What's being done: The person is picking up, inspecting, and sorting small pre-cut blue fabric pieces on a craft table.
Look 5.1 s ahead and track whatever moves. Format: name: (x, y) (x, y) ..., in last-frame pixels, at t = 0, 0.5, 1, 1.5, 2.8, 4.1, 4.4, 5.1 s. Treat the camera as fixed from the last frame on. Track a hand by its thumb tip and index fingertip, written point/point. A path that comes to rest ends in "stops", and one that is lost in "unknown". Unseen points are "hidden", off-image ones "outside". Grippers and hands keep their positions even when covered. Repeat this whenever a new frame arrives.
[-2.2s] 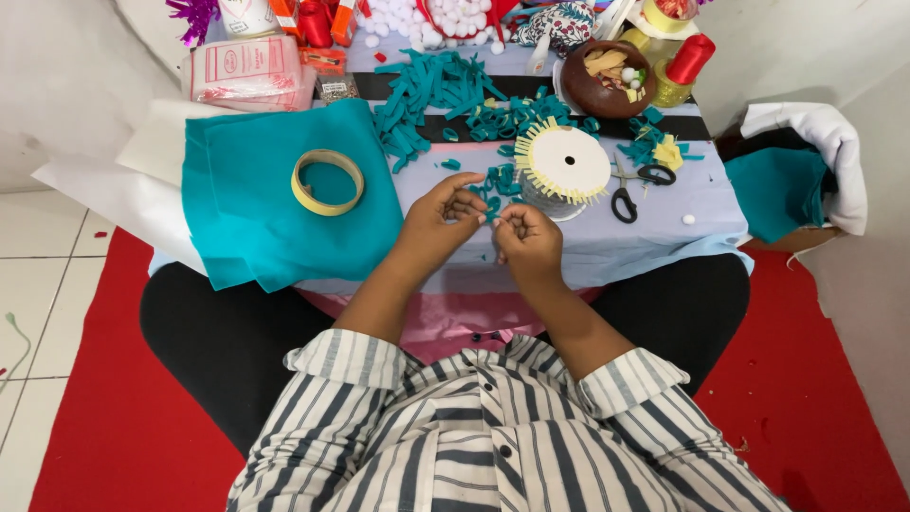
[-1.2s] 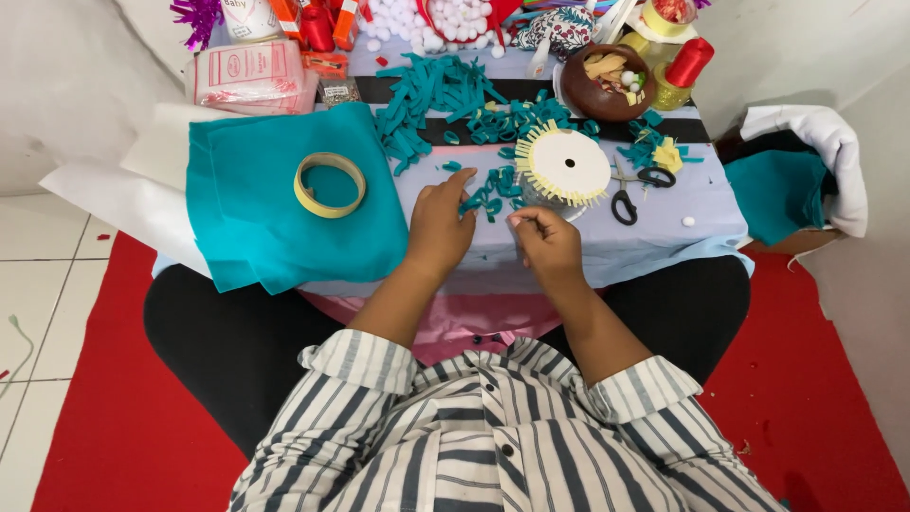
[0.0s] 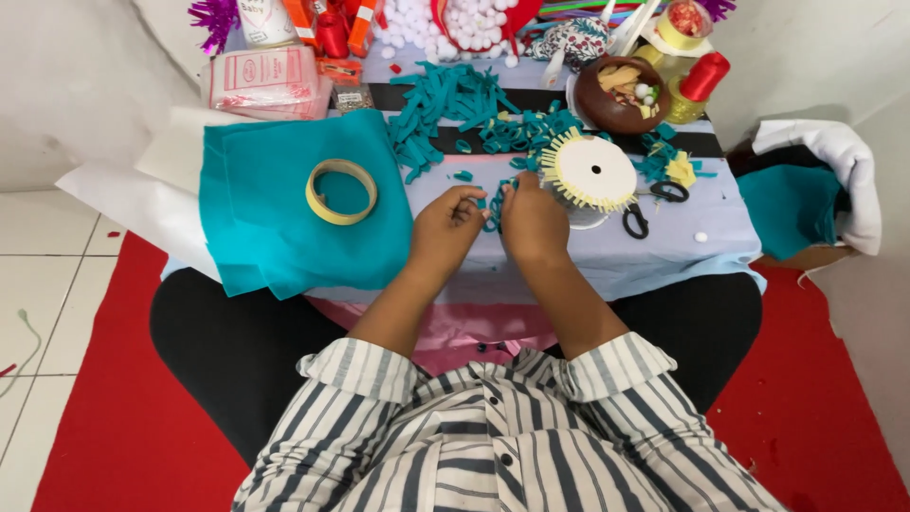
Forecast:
left hand: (484, 212)/(485, 196) (485, 212)/(486, 197) (474, 210)/(470, 173) (480, 225)/(480, 172) (481, 215)/(471, 173) (485, 216)/(493, 195) (484, 217)/(490, 194) (480, 214)/(478, 178)
right hand: (506, 188)/(519, 185) (517, 193)/(514, 194) (526, 194)/(517, 188) (495, 211)/(495, 198) (498, 210)/(493, 213) (638, 190)/(638, 195) (641, 188)/(639, 192) (501, 213)/(495, 216)

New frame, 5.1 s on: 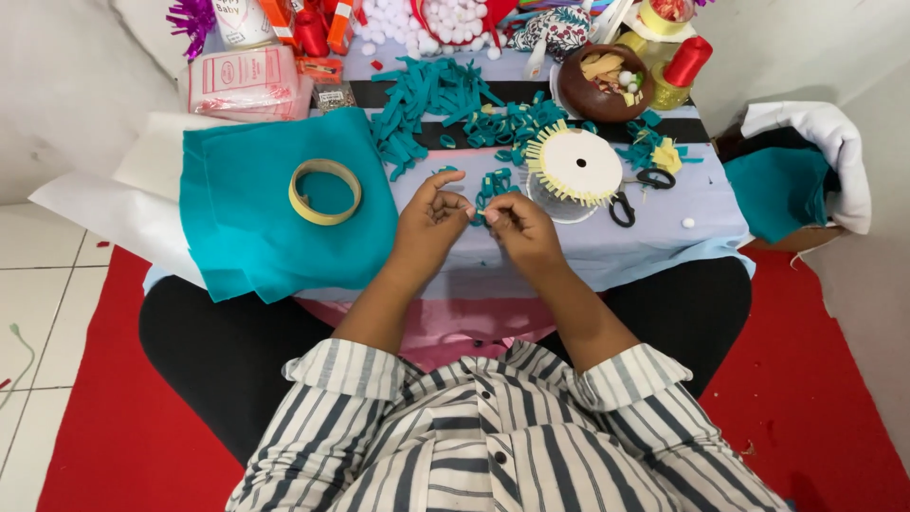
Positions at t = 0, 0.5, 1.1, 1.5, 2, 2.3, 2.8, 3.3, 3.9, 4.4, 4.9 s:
left hand: (469, 211)/(465, 175) (471, 212)/(464, 172) (474, 215)/(466, 171) (471, 208)/(461, 167) (478, 215)/(469, 175) (478, 216)/(471, 175) (478, 215)/(470, 176) (475, 216)/(470, 175) (472, 214)/(471, 177) (464, 207)/(472, 184) (432, 162)/(429, 136)

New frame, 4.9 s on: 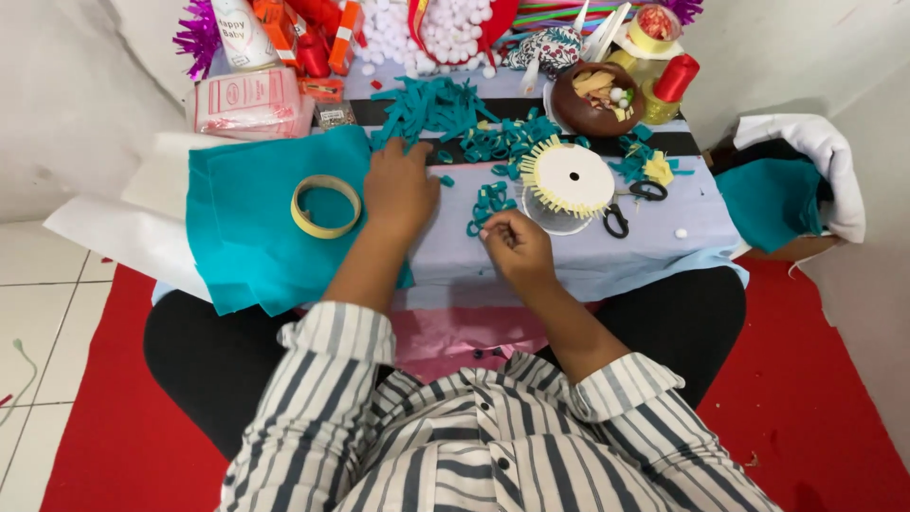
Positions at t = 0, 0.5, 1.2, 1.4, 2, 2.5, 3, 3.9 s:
bunch of teal felt strips: (400, 152) (410, 171) (424, 204) stops
small teal felt piece: hidden (422, 174) (423, 179) (418, 176) (468, 219) (464, 224) (467, 224) (458, 204)
left hand: (429, 178)/(425, 152) (401, 173)/(412, 170) (420, 189)/(423, 180) (415, 183)/(418, 177) (466, 225)/(476, 206) (463, 222)/(475, 210) (465, 226)/(478, 211) (461, 212)/(459, 192)
right hand: (488, 231)/(486, 227) (486, 234)/(486, 231) (488, 234)/(488, 231) (486, 234)/(487, 233) (628, 188)/(631, 194) (606, 203)/(608, 209) (619, 197)/(620, 203) (478, 218)/(474, 218)

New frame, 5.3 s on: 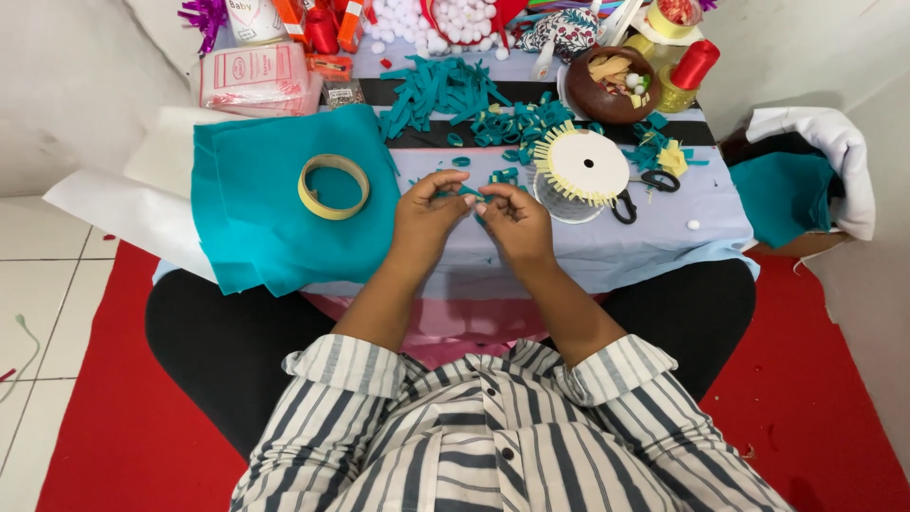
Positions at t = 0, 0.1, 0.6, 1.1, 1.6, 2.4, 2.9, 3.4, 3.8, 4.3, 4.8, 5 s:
left hand: (475, 200)/(466, 174) (475, 200)/(467, 175) (476, 203)/(470, 179) (475, 206)/(476, 172) (470, 204)/(476, 167) (468, 204)/(471, 158) (470, 207)/(474, 160) (474, 210)/(479, 161) (476, 217)/(471, 156) (479, 214)/(474, 163) (454, 208)/(462, 169) (422, 185)/(446, 163)
right hand: (480, 205)/(482, 192) (481, 205)/(481, 192) (482, 203)/(482, 197) (480, 207)/(476, 203) (480, 206)/(476, 203) (480, 205)/(477, 200) (482, 207)/(478, 202) (481, 209)/(479, 201) (476, 213)/(485, 203) (487, 211)/(490, 190) (509, 191)/(506, 183) (510, 192)/(506, 185)

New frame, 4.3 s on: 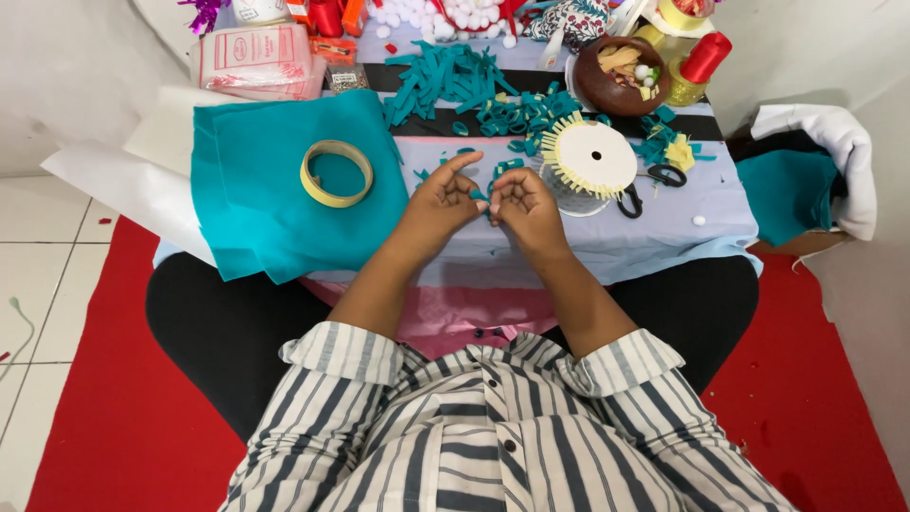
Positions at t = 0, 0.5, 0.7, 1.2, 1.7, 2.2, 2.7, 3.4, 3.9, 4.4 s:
small teal felt piece: hidden hidden hidden (427, 176) (417, 167) (481, 191) (488, 184) (478, 192) stops
left hand: (484, 206)/(481, 153) (460, 199)/(469, 160) (427, 174)/(452, 153) (426, 178)/(435, 148) (420, 171)/(418, 136) (478, 204)/(482, 167) (481, 197)/(475, 154) (473, 196)/(482, 174) (470, 192)/(480, 179) (474, 196)/(484, 182)
right hand: (491, 203)/(496, 182) (515, 183)/(512, 175) (516, 184)/(512, 177) (503, 193)/(498, 187) (500, 196)/(494, 188) (485, 200)/(487, 200) (493, 200)/(488, 198) (653, 170)/(645, 188) (637, 184)/(632, 196) (629, 188)/(628, 193)

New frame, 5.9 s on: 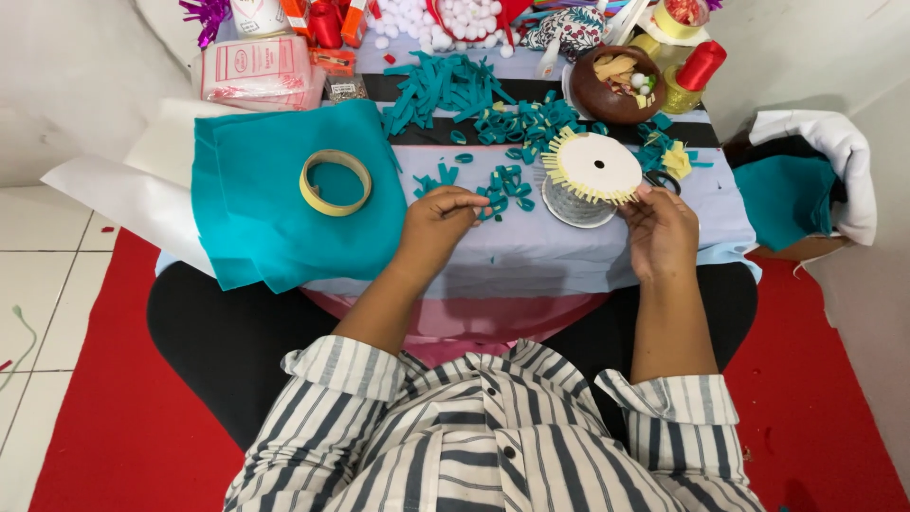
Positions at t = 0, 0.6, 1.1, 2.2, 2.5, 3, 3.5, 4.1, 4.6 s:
white ribbon spool fringed with yellow tape tabs: (591, 171) (574, 159) (568, 148) stops
small teal felt piece: (482, 212) (481, 211) (474, 195) stops
left hand: (477, 210)/(488, 196) (476, 211)/(485, 198) (473, 202)/(477, 185) (472, 198)/(467, 179) (472, 198)/(468, 179) (469, 200)/(463, 178) (469, 199)/(462, 178) (476, 203)/(466, 171) (473, 201)/(464, 169)
right hand: (640, 185)/(643, 193) (631, 192)/(633, 204) (560, 215)/(560, 221) (483, 200)/(480, 206) (484, 199)/(480, 203) (481, 203)/(480, 199) stops

